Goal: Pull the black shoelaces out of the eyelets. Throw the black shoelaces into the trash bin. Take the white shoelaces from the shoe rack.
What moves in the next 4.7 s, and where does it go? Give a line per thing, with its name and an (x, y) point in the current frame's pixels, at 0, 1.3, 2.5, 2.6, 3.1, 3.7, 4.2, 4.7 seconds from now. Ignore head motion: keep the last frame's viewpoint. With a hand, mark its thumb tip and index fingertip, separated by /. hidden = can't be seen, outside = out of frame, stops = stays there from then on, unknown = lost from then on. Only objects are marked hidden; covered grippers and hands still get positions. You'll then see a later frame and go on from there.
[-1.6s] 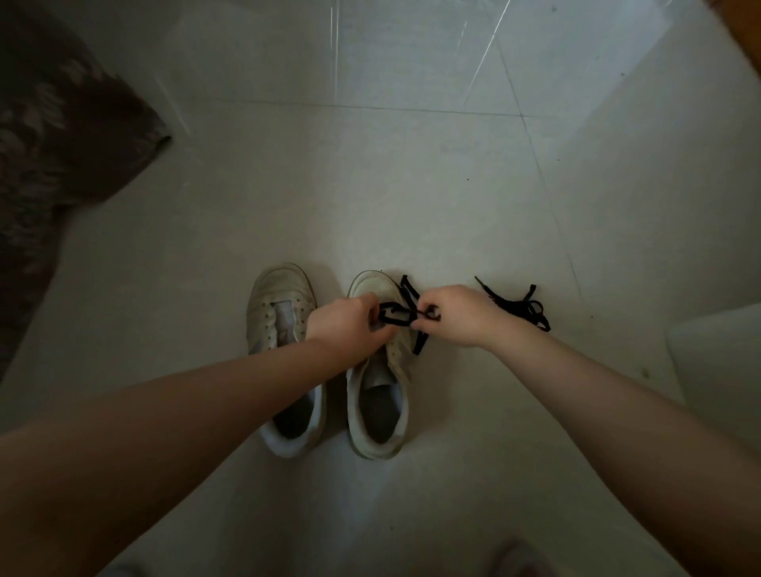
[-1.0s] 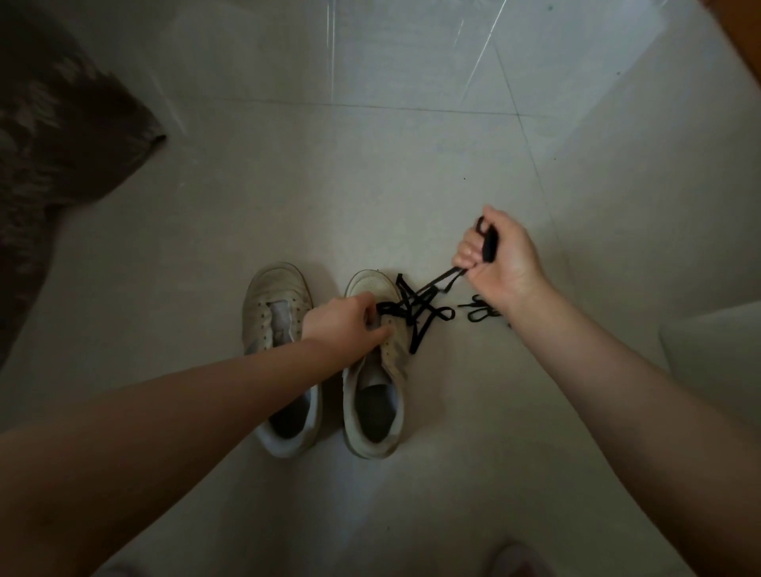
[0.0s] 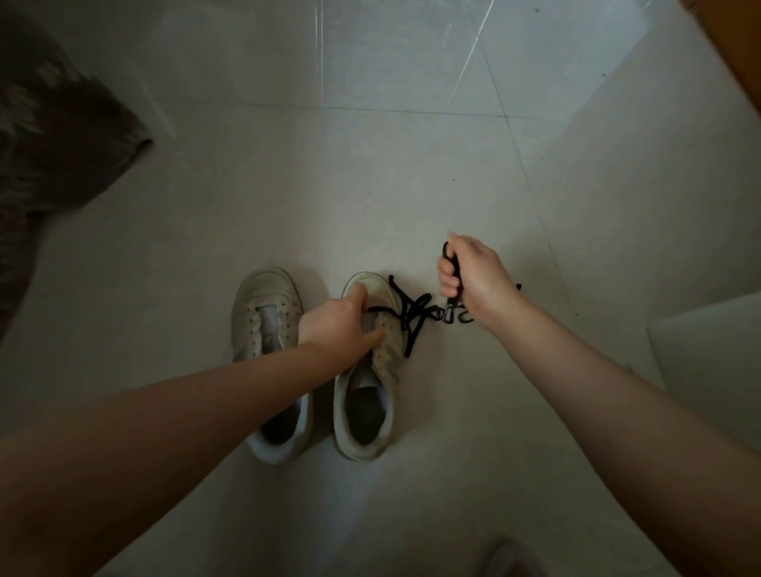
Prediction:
black shoelace: (426, 307) (448, 306) outside outside outside hidden hidden hidden
black shoelace: (518, 289) (462, 289) hidden outside outside hidden hidden hidden
left hand: (385, 320)/(365, 302) (439, 286)/(430, 290) outside outside outside unknown
right hand: (449, 240)/(453, 255) (443, 308)/(437, 289) outside outside outside unknown

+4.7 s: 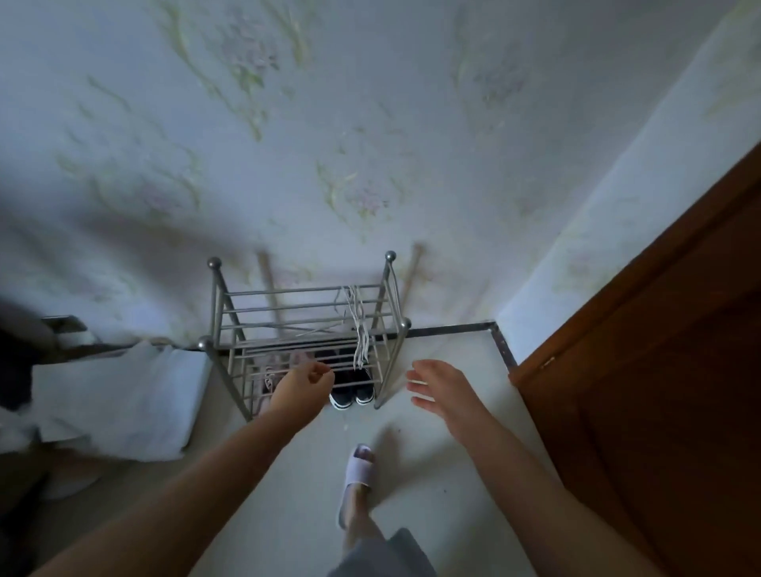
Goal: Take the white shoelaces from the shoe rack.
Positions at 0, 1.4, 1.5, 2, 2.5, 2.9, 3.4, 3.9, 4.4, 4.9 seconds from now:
white shoelace: (356, 324) (356, 293) (358, 282) (365, 279) (340, 317) (336, 448) outside outside hidden outside
white shoelace: (361, 330) (362, 298) (364, 287) (387, 294) (357, 331) (339, 448) outside outside outside outside
left hand: (328, 375)/(331, 374) (351, 276)/(357, 282) (355, 263)/(362, 274) (347, 234)/(356, 244) (321, 256)/(336, 266) (307, 483)/(325, 491) outside outside unknown
right hand: (414, 368)/(412, 371) (359, 273)/(360, 271) (364, 262)/(363, 262) (414, 273)/(413, 275) (396, 325)/(402, 335) (325, 382)/(315, 397) outside outside outside outside

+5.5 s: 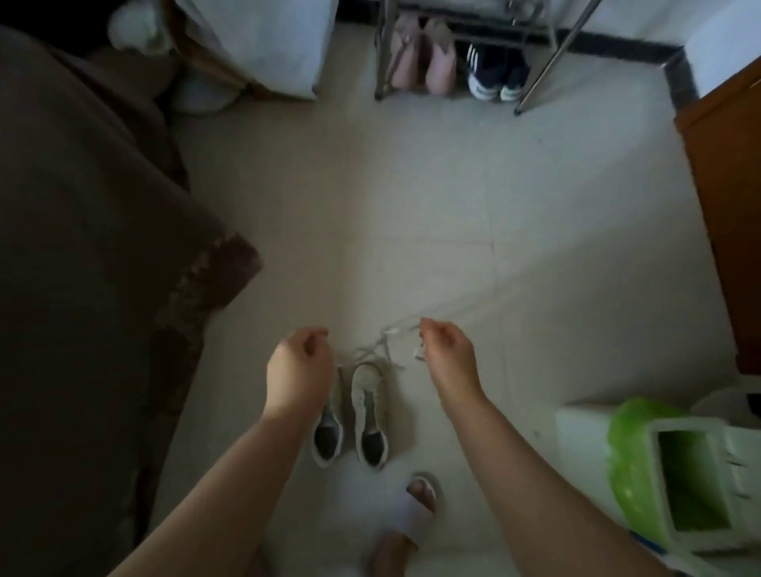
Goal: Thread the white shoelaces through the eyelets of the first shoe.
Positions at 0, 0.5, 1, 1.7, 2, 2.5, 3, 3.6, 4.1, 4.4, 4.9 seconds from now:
white shoelace: (351, 356) (337, 353) (311, 342) (296, 317) (296, 318) (297, 319) (287, 332) stops
white shoelace: (404, 338) (393, 345) (413, 321) (399, 305) (409, 305) stops
off-white sneaker: (328, 422) (328, 422) (328, 422) (328, 422) (328, 422) (328, 422) (326, 413) (328, 402) (333, 400) (336, 396) (339, 388)
left hand: (312, 341)/(324, 329) (319, 340)/(328, 334) (320, 306)/(319, 303) (346, 336)/(344, 332) (344, 334)/(342, 331) (324, 332)/(327, 329) (304, 375)/(304, 367) (339, 378)/(335, 380) (339, 368)/(339, 367) (342, 367)/(343, 365) (343, 361)/(348, 357)
right hand: (423, 324)/(414, 332) (418, 326)/(414, 331) (423, 289)/(422, 289) (407, 310)/(402, 298) (365, 342)/(365, 317) (358, 337)/(357, 338) (345, 358)/(341, 363) (350, 354)/(346, 357) (352, 354)/(347, 357) (347, 356)/(347, 352) (353, 351)/(352, 350)

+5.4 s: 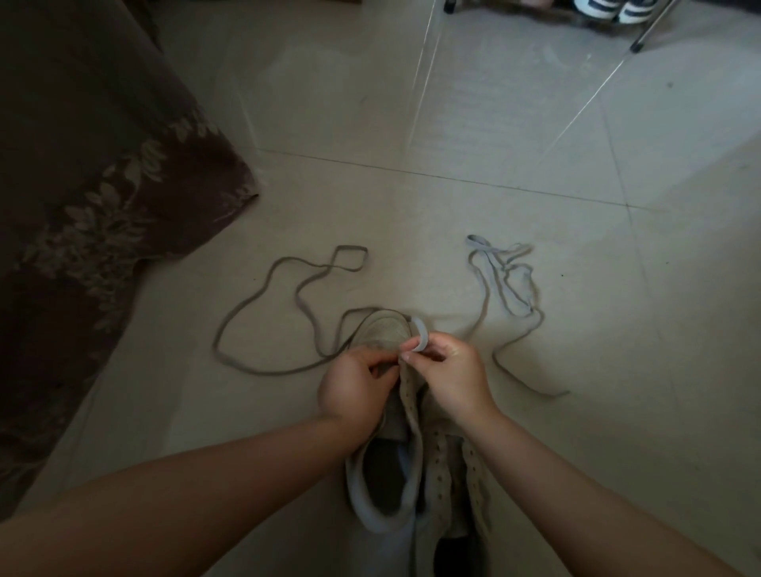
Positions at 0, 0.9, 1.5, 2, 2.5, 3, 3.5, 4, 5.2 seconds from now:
white shoelace: (297, 292) (298, 292) (312, 298) (313, 300) (313, 297) (315, 297) (314, 297) (311, 287) (311, 295)
off-white sneaker: (385, 424) (386, 419) (393, 410) (392, 413) (392, 413) (393, 409) (393, 407) (391, 400) (391, 401)
left hand: (400, 363)/(405, 351) (384, 354)/(389, 361) (310, 469)/(308, 473) (374, 400)/(381, 405) (361, 329)/(360, 325) (383, 335)/(385, 334) (388, 324)/(395, 323) (375, 315)/(388, 314) (393, 344)/(376, 333)
right hand: (403, 354)/(402, 346) (404, 367)/(408, 346) (416, 360)/(426, 340) (392, 381)/(376, 350) (451, 355)/(435, 374) (416, 356)/(415, 357) (405, 353)/(401, 350) (392, 348)/(391, 346) (394, 343)/(389, 346)

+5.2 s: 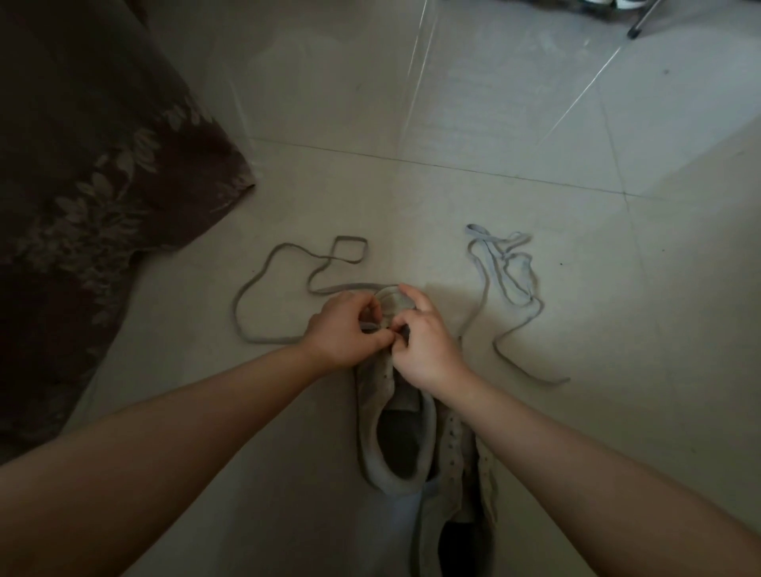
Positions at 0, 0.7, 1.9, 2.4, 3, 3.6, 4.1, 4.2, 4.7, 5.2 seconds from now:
white shoelace: (312, 285) (323, 288) (323, 292) stops
off-white sneaker: (395, 390) (382, 400) (378, 408) (362, 409) (365, 403) (359, 404) stops
left hand: (395, 333)/(378, 323) (402, 343)/(398, 331) (419, 354)/(408, 329) (421, 356)/(421, 334) (391, 328)/(404, 317) (425, 314)/(437, 327) (423, 310)/(431, 321) (426, 311)/(436, 323) (419, 307)/(429, 316) (421, 369)/(402, 310)
right hand: (396, 333)/(391, 336) (463, 328)/(472, 332) (425, 333)/(422, 334) (445, 352)/(437, 358) (430, 347)/(432, 340) (434, 322)/(434, 329) (434, 304)/(434, 285) (426, 306)/(423, 291) (418, 297)/(414, 285) (427, 277)/(413, 286)

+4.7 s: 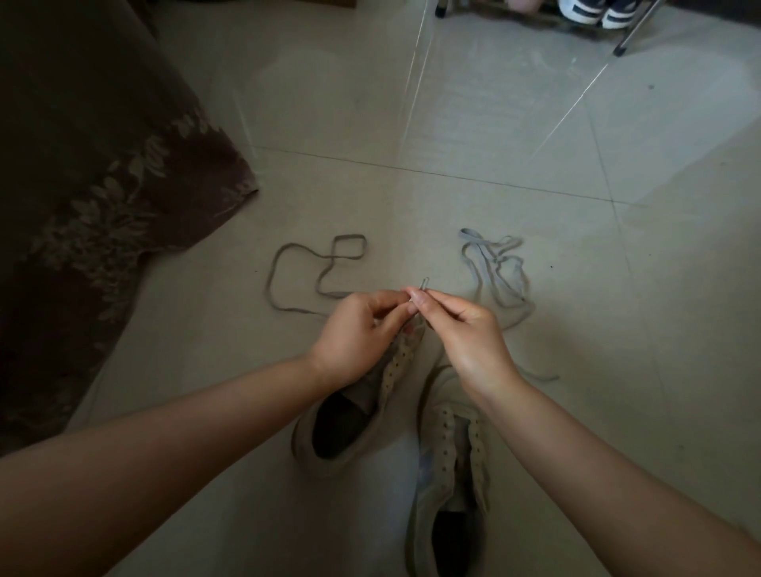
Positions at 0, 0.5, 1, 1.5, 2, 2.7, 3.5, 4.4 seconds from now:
white shoelace: (320, 288) (325, 291) (345, 295) (351, 295) (372, 282) (402, 294) (399, 296) (404, 340)
off-white sneaker: (356, 395) (354, 397) (359, 404) (369, 407) (381, 402) (375, 390) stops
left hand: (414, 302)/(423, 311) (416, 362)/(398, 308) (396, 355)/(375, 307) (400, 354)/(378, 315) (411, 348)/(394, 309) (404, 329)/(405, 310) (402, 351)/(400, 316) (406, 348)/(396, 313)
right hand: (413, 293)/(409, 281) (421, 274)/(408, 282) (424, 303)/(420, 325) (399, 315)/(401, 343) (408, 331)/(426, 325) (418, 326)/(415, 330) (402, 336)/(415, 363) (412, 315)/(422, 337)

